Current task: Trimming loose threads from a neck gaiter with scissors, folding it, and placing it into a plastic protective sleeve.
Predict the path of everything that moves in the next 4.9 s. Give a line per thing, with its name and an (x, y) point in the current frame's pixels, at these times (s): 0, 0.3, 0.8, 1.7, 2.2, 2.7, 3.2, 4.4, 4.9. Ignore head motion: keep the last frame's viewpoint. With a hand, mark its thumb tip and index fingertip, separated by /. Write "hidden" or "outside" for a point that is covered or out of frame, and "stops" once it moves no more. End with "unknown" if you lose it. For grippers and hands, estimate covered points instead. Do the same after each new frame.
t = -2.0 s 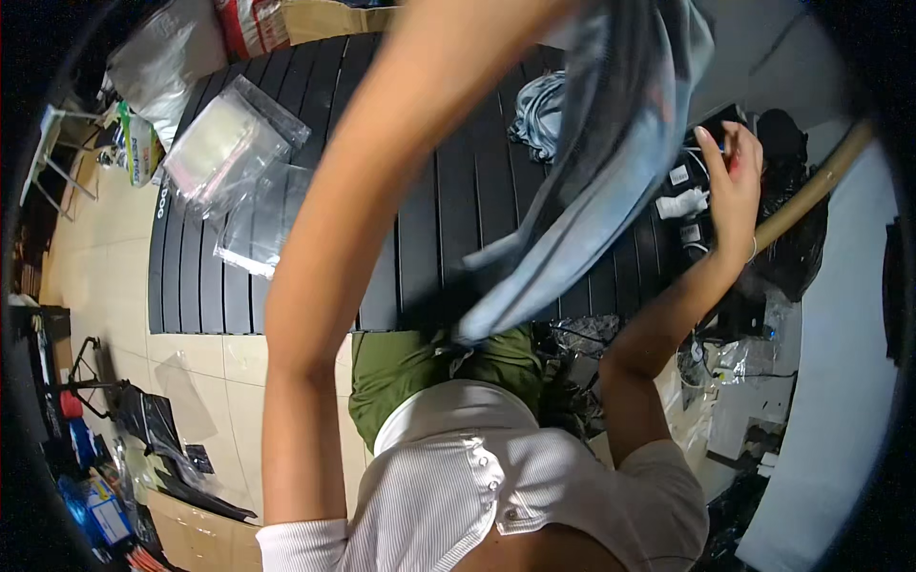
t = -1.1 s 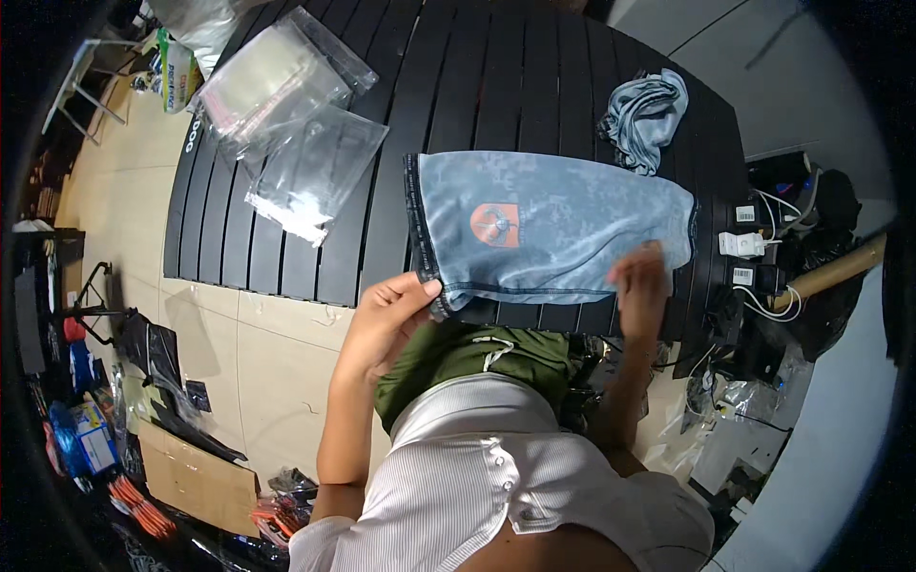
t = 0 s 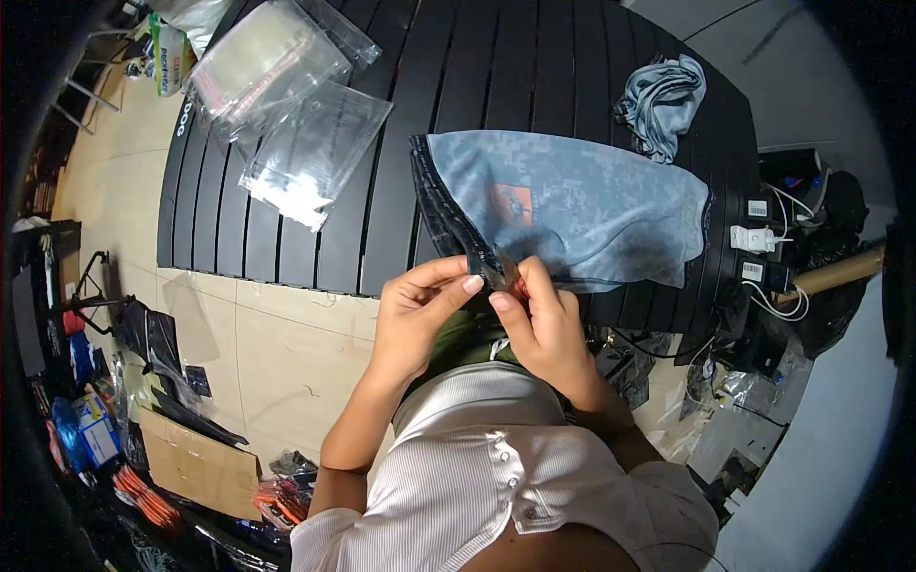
light blue camouflage gaiter with orange logo: (570, 209) (569, 211) (562, 212) (556, 212) (556, 212) (556, 212) (556, 212) (558, 210) (545, 201)
red-handled thread snips: (512, 283) (509, 279) (523, 290) (451, 322) (455, 318) (470, 333) (604, 274) (665, 241) (653, 234)
left hand: (470, 284)/(476, 261) (470, 284)/(474, 263) (454, 271)/(439, 226) (447, 326)/(404, 243) (420, 306)/(376, 233) (458, 349)/(422, 240) (374, 219)/(392, 213) (424, 215)/(419, 205) (389, 199)/(389, 196)
right hand: (494, 295)/(512, 290) (494, 289)/(509, 289) (510, 298)/(526, 299) (430, 342)/(451, 321) (437, 344)/(454, 321) (464, 298)/(445, 361) (601, 264)/(598, 279) (651, 242)/(655, 257) (637, 236)/(646, 253)

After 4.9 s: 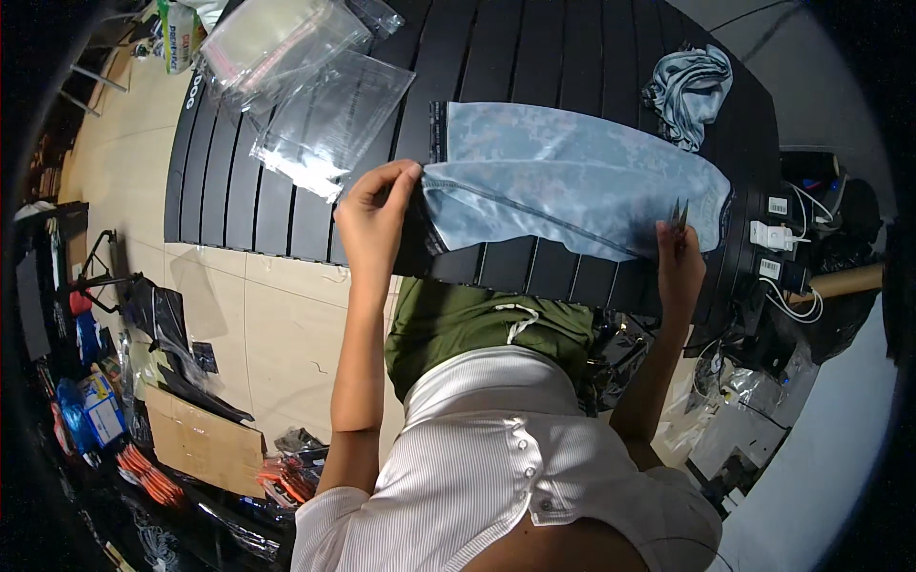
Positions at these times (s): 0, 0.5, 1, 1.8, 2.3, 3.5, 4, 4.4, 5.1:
light blue camouflage gaiter with orange logo: (575, 180) (576, 176) (568, 181) (567, 188) (580, 195) (562, 208) (567, 201) (550, 219) (562, 216)
red-handled thread snips: (677, 223) (671, 227) (671, 228) (724, 251) hidden hidden hidden (721, 270) (721, 270)
left hand: (412, 170)/(411, 167) (446, 140)/(443, 125) (397, 129)/(394, 127) (319, 193)/(316, 175) (396, 220)/(390, 192) (360, 196)/(348, 122) (336, 211)/(323, 132) (320, 211)/(306, 134) (354, 225)/(320, 128)
right hand: (662, 224)/(669, 241) (655, 223)/(665, 241) (657, 225)/(666, 245) (717, 241)/(724, 257) (713, 237)/(728, 244) (720, 257)/(728, 222) (712, 270)/(745, 212) (702, 282)/(704, 229) (741, 271)/(759, 227)

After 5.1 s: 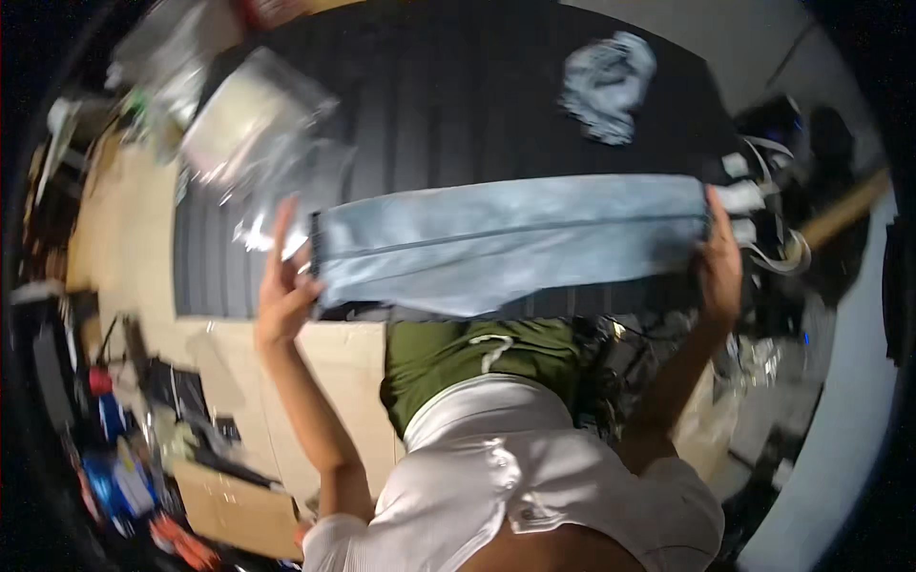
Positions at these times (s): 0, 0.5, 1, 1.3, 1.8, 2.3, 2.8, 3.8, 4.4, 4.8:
light blue camouflage gaiter with orange logo: (508, 240) (523, 229) (531, 231) (530, 232) (495, 239) (500, 239) (511, 233) (504, 231) stops
red-handled thread snips: (682, 247) (682, 247) (682, 247) (682, 247) (689, 235) (708, 224) (508, 306) (495, 304) stops
left hand: (321, 284)/(284, 207) (367, 316)/(331, 193) (380, 312)/(342, 183) (382, 316)/(345, 183) (397, 287)/(356, 187) (405, 281)/(395, 224) (426, 298)/(409, 223) (426, 293)/(406, 225) stops
right hand: (700, 240)/(710, 191) (697, 219)/(701, 180) (689, 212)/(688, 172) (676, 207)/(676, 170) (684, 233)/(693, 231) (693, 233)/(704, 232) (501, 303)/(496, 290) (493, 295)/(481, 294) (488, 292)/(478, 294) (487, 296)/(479, 288)

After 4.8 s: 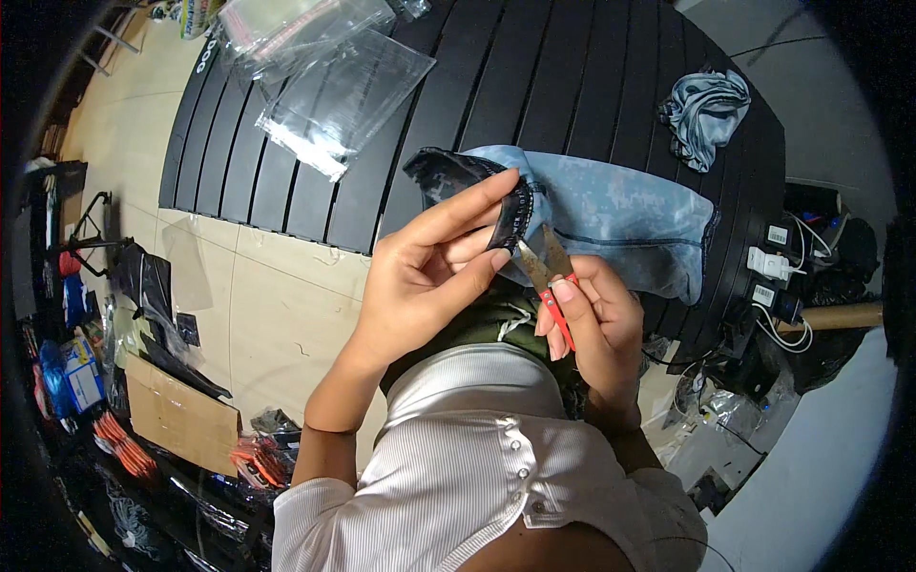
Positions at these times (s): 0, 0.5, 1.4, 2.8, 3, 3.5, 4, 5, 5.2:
light blue camouflage gaiter with orange logo: (601, 222) (599, 222) (587, 217) (584, 186) (584, 188) (573, 222) (573, 222) (587, 225) (584, 224)
red-handled thread snips: (550, 286) (549, 283) (625, 291) (620, 208) (640, 223) hidden hidden hidden hidden
left hand: (497, 260)/(501, 172) (496, 262)/(500, 177) (492, 267)/(492, 175) (531, 263)/(533, 209) (552, 239)/(550, 206) (224, 215)/(257, 182) (277, 208)/(319, 194) (486, 240)/(498, 208) (487, 257)/(496, 210)
right hand: (556, 283)/(546, 269) (552, 280)/(542, 268) (562, 284)/(588, 244) (563, 226)/(569, 222) (584, 227)/(584, 225) (422, 283)/(413, 272) (494, 262)/(480, 256) (731, 262)/(727, 279) (724, 249)/(715, 256)

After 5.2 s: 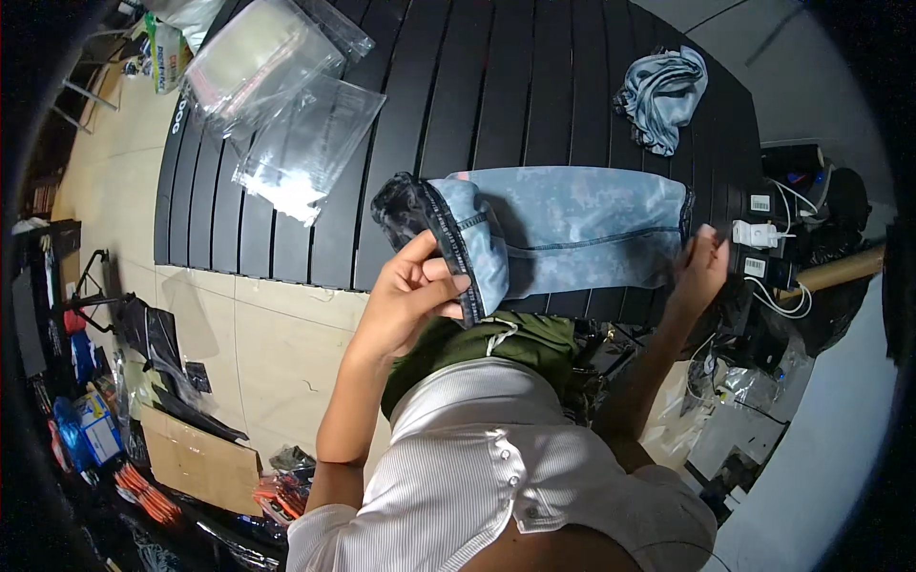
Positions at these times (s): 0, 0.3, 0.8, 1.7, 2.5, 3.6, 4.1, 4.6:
light blue camouflage gaiter with orange logo: (547, 232) (541, 231) (543, 216) (539, 218) (544, 209) (546, 235) stops
red-handled thread snips: hidden hidden (545, 282) (553, 281) (550, 260) (552, 296) (545, 298) (572, 283)
left hand: (457, 278)/(461, 232) (468, 311)/(477, 245) (477, 322)/(496, 271) (475, 276)/(457, 314) (492, 280)/(474, 248) (500, 300)/(497, 284) stops
right hand: (702, 231)/(695, 239) (567, 257)/(574, 242) (491, 269)/(495, 247) (500, 271)/(503, 260) (508, 257)/(510, 254) (538, 313)/(558, 303) (528, 315)/(547, 306) (552, 297)/(570, 298)

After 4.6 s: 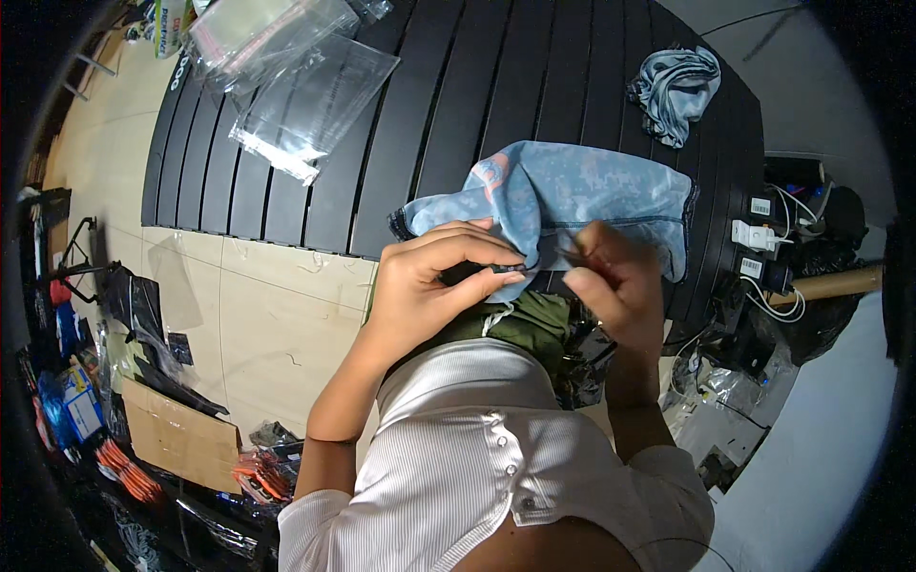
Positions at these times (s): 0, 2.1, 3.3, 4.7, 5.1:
light blue camouflage gaiter with orange logo: (558, 203) (538, 198) (534, 216) (492, 205) (520, 166)
red-handled thread snips: (584, 257) hidden (707, 262) stops
right hand: (566, 269)/(582, 273) (685, 218)/(681, 223) (684, 242)/(674, 236) (623, 241)/(605, 231) (462, 60)/(430, 60)

